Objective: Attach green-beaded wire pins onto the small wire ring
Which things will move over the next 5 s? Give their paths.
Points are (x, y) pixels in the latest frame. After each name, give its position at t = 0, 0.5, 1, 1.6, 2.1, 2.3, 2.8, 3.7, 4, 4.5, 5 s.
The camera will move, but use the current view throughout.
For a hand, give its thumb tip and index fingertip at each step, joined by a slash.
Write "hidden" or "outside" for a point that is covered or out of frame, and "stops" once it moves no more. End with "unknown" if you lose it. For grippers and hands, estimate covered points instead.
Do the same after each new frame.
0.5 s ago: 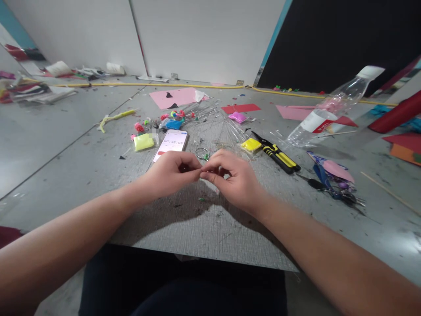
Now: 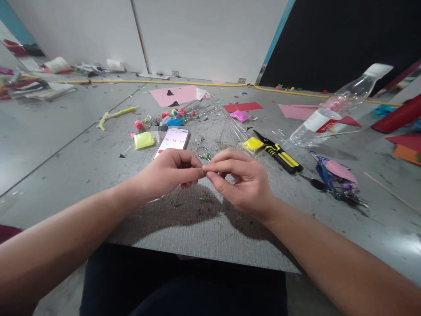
small green clay bead: (203, 198) (203, 198) (203, 198) (203, 198) (203, 198) (203, 198) (202, 188) (199, 165) (200, 177) (200, 184) (202, 189)
left hand: (205, 174)/(199, 181) (203, 175)/(198, 182) (198, 191)/(190, 190) (197, 188)/(190, 188) (200, 179)/(190, 180) (203, 193)/(199, 187) (202, 201)/(205, 201) (203, 171)/(195, 165) (201, 186)/(195, 177) (199, 192)/(195, 185) (202, 200)/(195, 190)
right hand: (209, 175)/(202, 175) (206, 178)/(206, 176) (201, 195)/(204, 185) (203, 185)/(197, 184) (201, 178)/(201, 183) (204, 169)/(205, 172) (211, 156)/(210, 162) (210, 174)/(207, 185) (205, 189)/(208, 195) (201, 200)/(206, 203) (201, 200)/(206, 204)

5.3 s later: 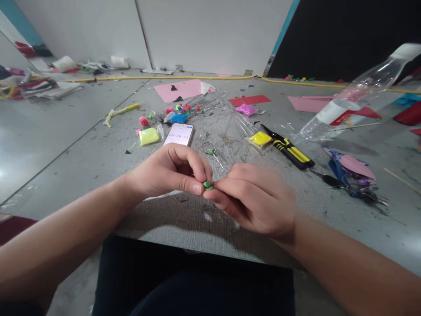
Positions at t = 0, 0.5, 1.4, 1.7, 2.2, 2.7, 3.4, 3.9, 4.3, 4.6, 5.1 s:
small green clay bead: (207, 185) (207, 185) (209, 192) (207, 192) (207, 195) (211, 194) (205, 191) stops
flat lump of green clay: hidden hidden hidden hidden hidden hidden (202, 166) (209, 161) hidden hidden hidden
left hand: (208, 196)/(197, 187) (207, 197)/(196, 187) (207, 202)/(205, 195) (206, 200)/(206, 195) (207, 209)/(205, 200) (209, 196)/(214, 199) (205, 170)/(209, 171) (212, 167)/(210, 165) (208, 173)/(207, 175) (203, 172)/(209, 171) (209, 167)/(210, 172)
right hand: (207, 194)/(213, 200) (206, 196)/(213, 200) (204, 204)/(216, 204) (209, 212)/(214, 205) (207, 203)/(220, 208) (236, 148)/(238, 170) (222, 153)/(226, 165) (213, 166)/(212, 172) (216, 165)/(219, 172) (218, 154)/(224, 168) (208, 171)/(203, 170)

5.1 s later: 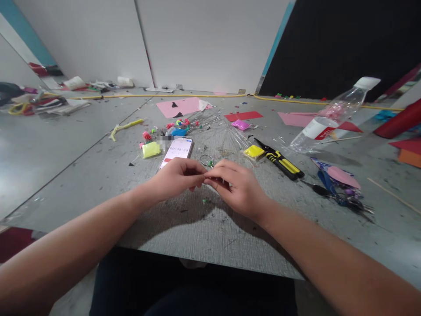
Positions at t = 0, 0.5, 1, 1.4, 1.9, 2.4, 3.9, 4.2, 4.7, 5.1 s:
small green clay bead: (205, 201) (205, 201) (205, 201) (205, 201) hidden hidden (211, 180) (209, 182) stops
left hand: (208, 179)/(209, 183) (207, 180)/(211, 182) (207, 185)/(206, 187) (209, 181)/(209, 181) (205, 203)/(208, 197) (207, 202)/(209, 206) (208, 181)/(209, 179) (209, 184)/(205, 183) (207, 187)/(207, 181) (208, 192)/(206, 185)
right hand: (207, 182)/(203, 181) (212, 181)/(201, 179) (206, 184)/(205, 183) (204, 180)/(212, 182) (215, 166)/(213, 170) (216, 166)/(215, 171) (219, 192)/(212, 195) (217, 191)/(212, 197) (216, 190)/(214, 196) (211, 193)/(209, 196)

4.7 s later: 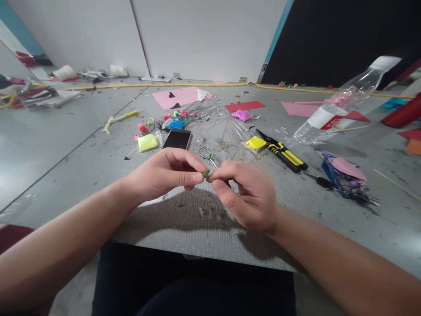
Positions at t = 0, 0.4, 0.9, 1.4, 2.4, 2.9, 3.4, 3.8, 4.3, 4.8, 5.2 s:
small green clay bead: (206, 175) (205, 177) (205, 180) (205, 177) (207, 180) (209, 181) (209, 185) (210, 184) (200, 160) (199, 155) (197, 155)
left hand: (205, 181)/(205, 174) (205, 187)/(203, 178) (207, 187)/(205, 179) (206, 186)/(203, 178) (207, 187)/(204, 180) (210, 188)/(209, 184) (207, 193)/(214, 186) (207, 191)/(216, 187) (203, 167)/(201, 164) (201, 156)/(202, 155) (200, 157)/(199, 156)
right hand: (215, 184)/(212, 190) (209, 187)/(207, 190) (208, 187)/(208, 191) (209, 186)/(208, 189) (210, 186)/(207, 189) (212, 186)/(212, 190) (208, 191)/(212, 199) (211, 189)/(215, 200) (227, 150)/(229, 162) (220, 161)/(219, 165) (218, 156)/(215, 160)

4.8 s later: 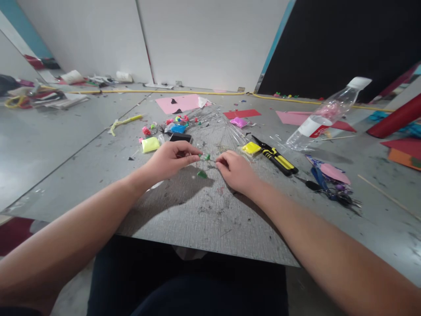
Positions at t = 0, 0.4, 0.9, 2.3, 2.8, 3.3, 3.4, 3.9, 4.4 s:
small green clay bead: (199, 157) (198, 157) (204, 165) (208, 165) (206, 165) (207, 165) stops
left hand: (201, 157)/(202, 157) (201, 158)/(200, 158) (206, 167)/(206, 165) (208, 165)/(199, 150) (210, 169)/(205, 160) (207, 168)/(207, 162) stops
right hand: (218, 163)/(218, 167) (217, 158)/(214, 162) (221, 158)/(219, 154) (215, 160)/(213, 161) (209, 167)/(207, 166) (208, 167)/(210, 167) (207, 168)/(209, 169) (212, 166)/(205, 165) (211, 167)/(206, 165)

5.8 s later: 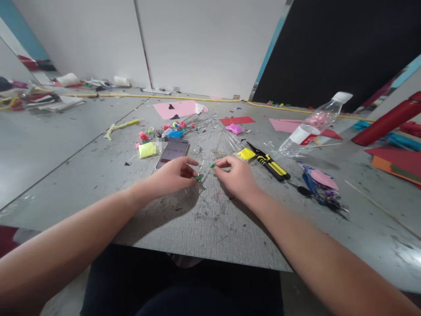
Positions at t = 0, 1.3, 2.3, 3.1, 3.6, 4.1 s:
small wire ring with green bead and pin: (212, 167) (193, 183) stops
small green clay bead: (213, 165) hidden hidden hidden hidden (198, 180)
flat lump of green clay: (198, 177) hidden (195, 168) (199, 170) (197, 169) hidden
left hand: (198, 184)/(199, 168) (199, 173)/(204, 167) (201, 174)/(201, 167) (205, 177)/(205, 175) (204, 176)/(208, 171) (201, 166)/(198, 173)
right hand: (215, 168)/(216, 168) (207, 178)/(194, 173) (209, 173)/(201, 168) (207, 176)/(199, 173) (207, 175)/(199, 178) (211, 169)/(214, 179)

